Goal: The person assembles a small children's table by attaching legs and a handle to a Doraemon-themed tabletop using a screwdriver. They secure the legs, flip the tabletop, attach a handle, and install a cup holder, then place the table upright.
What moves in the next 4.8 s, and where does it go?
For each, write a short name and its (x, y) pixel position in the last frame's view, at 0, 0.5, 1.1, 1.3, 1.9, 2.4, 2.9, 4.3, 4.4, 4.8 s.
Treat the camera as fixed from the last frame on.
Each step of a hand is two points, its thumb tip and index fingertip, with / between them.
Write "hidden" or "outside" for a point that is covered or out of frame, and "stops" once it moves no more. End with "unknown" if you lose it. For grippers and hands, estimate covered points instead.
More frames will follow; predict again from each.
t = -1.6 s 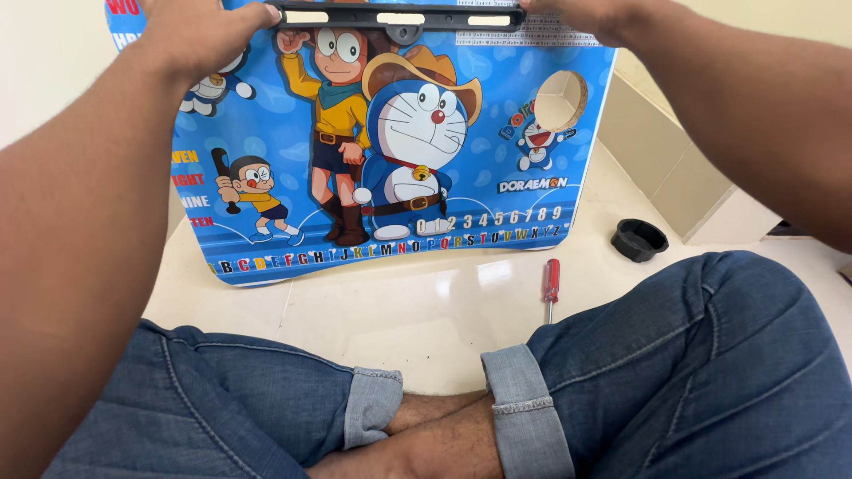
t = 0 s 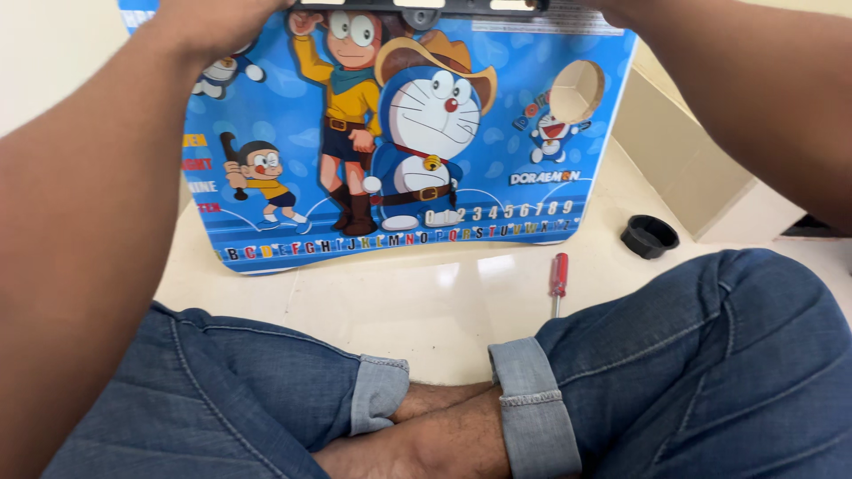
left hand: outside/(278, 11) outside/(261, 8) outside unknown
right hand: (529, 6)/outside (526, 9)/outside (523, 21)/outside (523, 19)/(540, 1) (524, 13)/outside (523, 16)/outside (520, 9)/outside (512, 1)/outside (509, 6)/outside (477, 20)/outside

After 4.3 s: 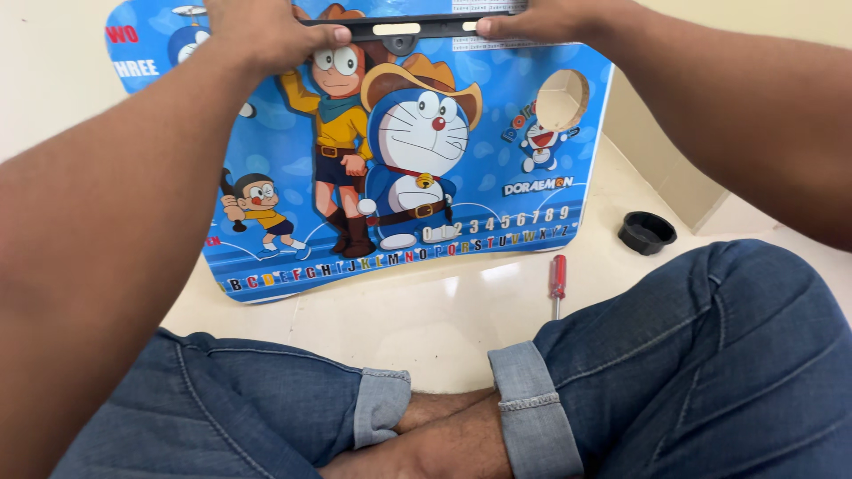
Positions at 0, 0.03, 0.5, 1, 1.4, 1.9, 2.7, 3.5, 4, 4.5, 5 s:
blue Doraemon folding table: (381, 138) (380, 138) (380, 138) (381, 135) (381, 138) (376, 140) (378, 146) (379, 145) (376, 143) (372, 145) (357, 137)
left hand: (350, 39)/(305, 24) (350, 39)/(305, 25) (384, 55)/(334, 20) unknown
right hand: (488, 26)/(506, 12) (485, 30)/(504, 11) (455, 46)/(474, 16) (415, 43)/outside (427, 38)/outside (447, 37)/(448, 0) (506, 30)/(498, 4) (515, 22)/outside (547, 146)/(547, 90) (569, 175)/(589, 160) (557, 206)/(567, 177)

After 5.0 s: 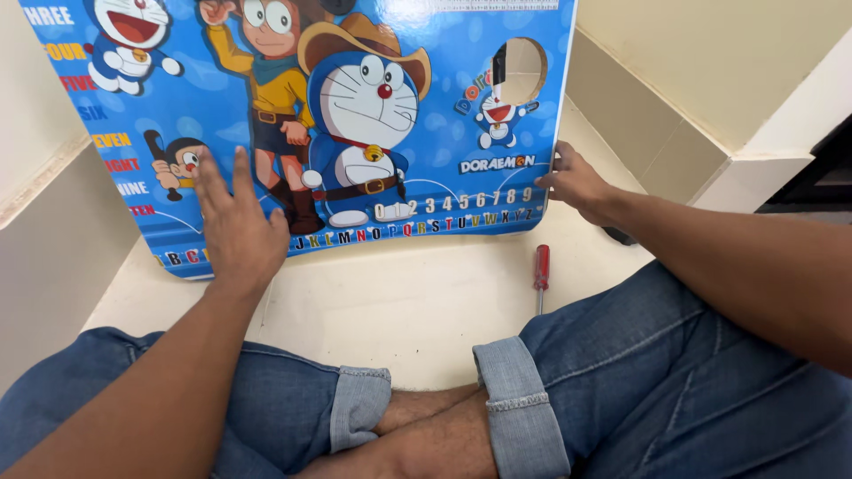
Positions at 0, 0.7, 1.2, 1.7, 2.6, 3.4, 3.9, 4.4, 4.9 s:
round black cup holder: (620, 236) (606, 213) (576, 194) (563, 200) (400, 252) (392, 264) (397, 267) (436, 238) (572, 141)
red-handled screwdriver: (541, 279) (541, 279) (541, 279) (541, 279) (541, 279) (530, 278) (470, 299) stops
left hand: (277, 216)/(240, 152) (262, 211)/(249, 198) (321, 208)/(322, 215) (382, 239)/(381, 242) (388, 245)/(376, 248) (375, 249)/(363, 266) (383, 254)/(363, 262) (380, 228)/(374, 232) (202, 230)/(186, 249)
right hand: (540, 180)/(550, 150) (578, 223)/(587, 226) (567, 166)/(573, 166) (562, 166)/(558, 178) (428, 241)/(430, 233) (489, 247)/(500, 263) (434, 238)/(437, 249) (458, 222)/(465, 215) (569, 151)/(566, 151)

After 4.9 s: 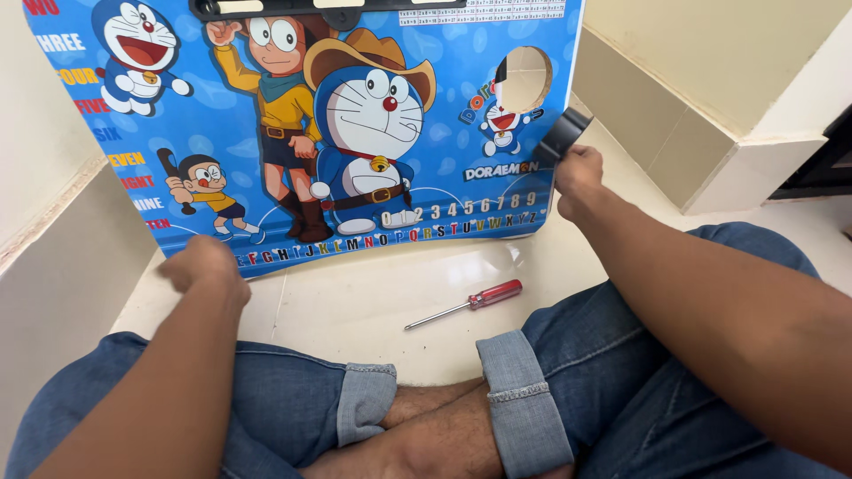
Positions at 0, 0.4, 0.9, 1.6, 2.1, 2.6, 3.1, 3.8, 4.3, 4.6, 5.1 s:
blue Doraemon folding table: (330, 113) (330, 113) (309, 104) (306, 102) (298, 92) (332, 90) (321, 82) (317, 85) (323, 84) (329, 82) (332, 84)
round black cup holder: (562, 138) (502, 163) (492, 171) (520, 98) (515, 102) (526, 103) (525, 94) (522, 89) (518, 86) stops
left hand: (198, 236)/(182, 255) (222, 202)/(213, 206) outside outside outside (476, 33)/outside (519, 77)/outside (494, 99)/outside (492, 102)/outside (493, 107)/outside (491, 82)/outside
right hand: (561, 148)/(558, 148) (525, 159)/(528, 162) (510, 160)/(515, 166) (543, 98)/(555, 105) (545, 99)/(558, 111) (554, 98)/(565, 108) (552, 92)/(562, 104) (526, 115)/(555, 87) (516, 113)/(559, 87) (509, 114)/(559, 87) (552, 88)/(555, 89)

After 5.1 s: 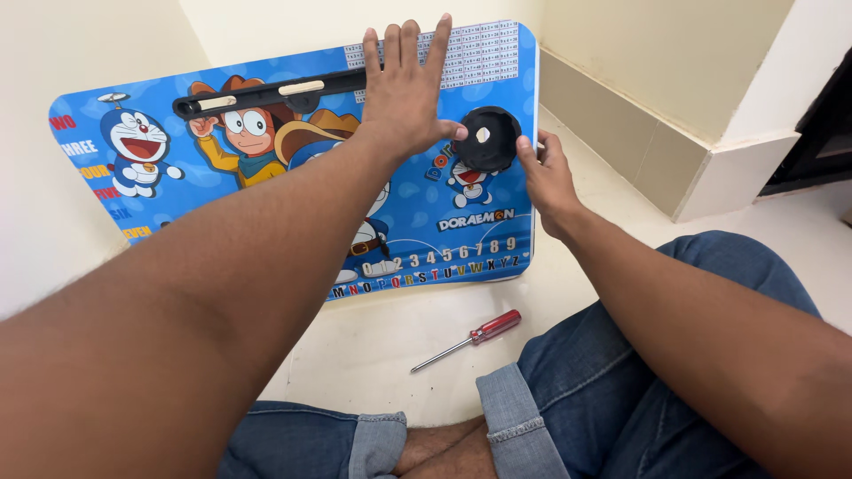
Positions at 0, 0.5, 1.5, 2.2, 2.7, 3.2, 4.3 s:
blue Doraemon folding table: (314, 173) (312, 174) (315, 171) (322, 177) (311, 184) (318, 202) (357, 251)
round black cup holder: (487, 138) (485, 137) (493, 138) (502, 146) (479, 240) stops
left hand: (462, 139)/(442, 12) (461, 135)/(443, 14) (461, 143)/(450, 13) (497, 124)/(454, 18) (422, 89)/(387, 49) (111, 101)/(174, 146) (260, 303)/(273, 317)
right hand: (520, 135)/(527, 131) (518, 132)/(526, 138) (507, 141)/(526, 139) (525, 117)/(527, 122) (552, 124)/(523, 133) (571, 131)/(520, 138) (560, 227)/(541, 243)

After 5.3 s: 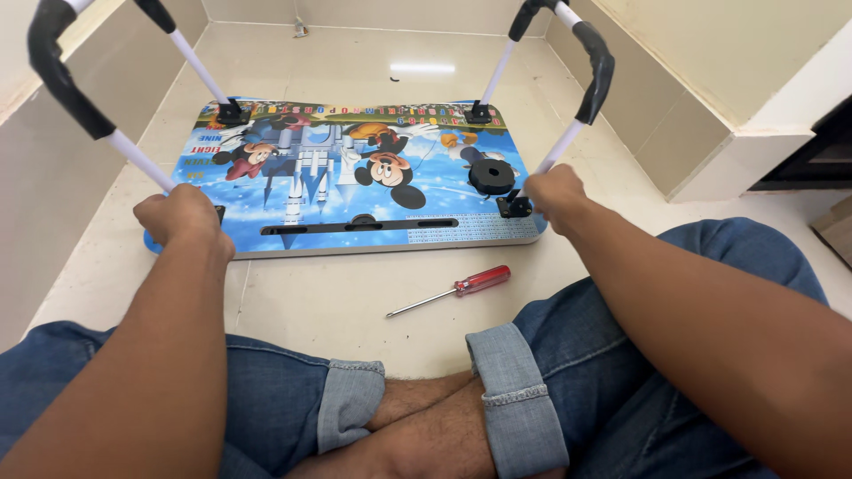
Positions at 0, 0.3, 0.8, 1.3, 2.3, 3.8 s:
red-handled screwdriver: (455, 289) (455, 289) (440, 273) (526, 150) (499, 166) (475, 201)
left hand: (186, 195)/(172, 196) (166, 206)/(180, 198) (195, 209)/(163, 190) (194, 213)/(162, 213) (193, 133)/(232, 172) (367, 167)/(362, 199)
right hand: (534, 189)/(535, 194) (494, 266)/(484, 249) (464, 269)/(466, 259) (553, 131)/(555, 103) (508, 146)/(503, 119) (478, 162)/(472, 149)

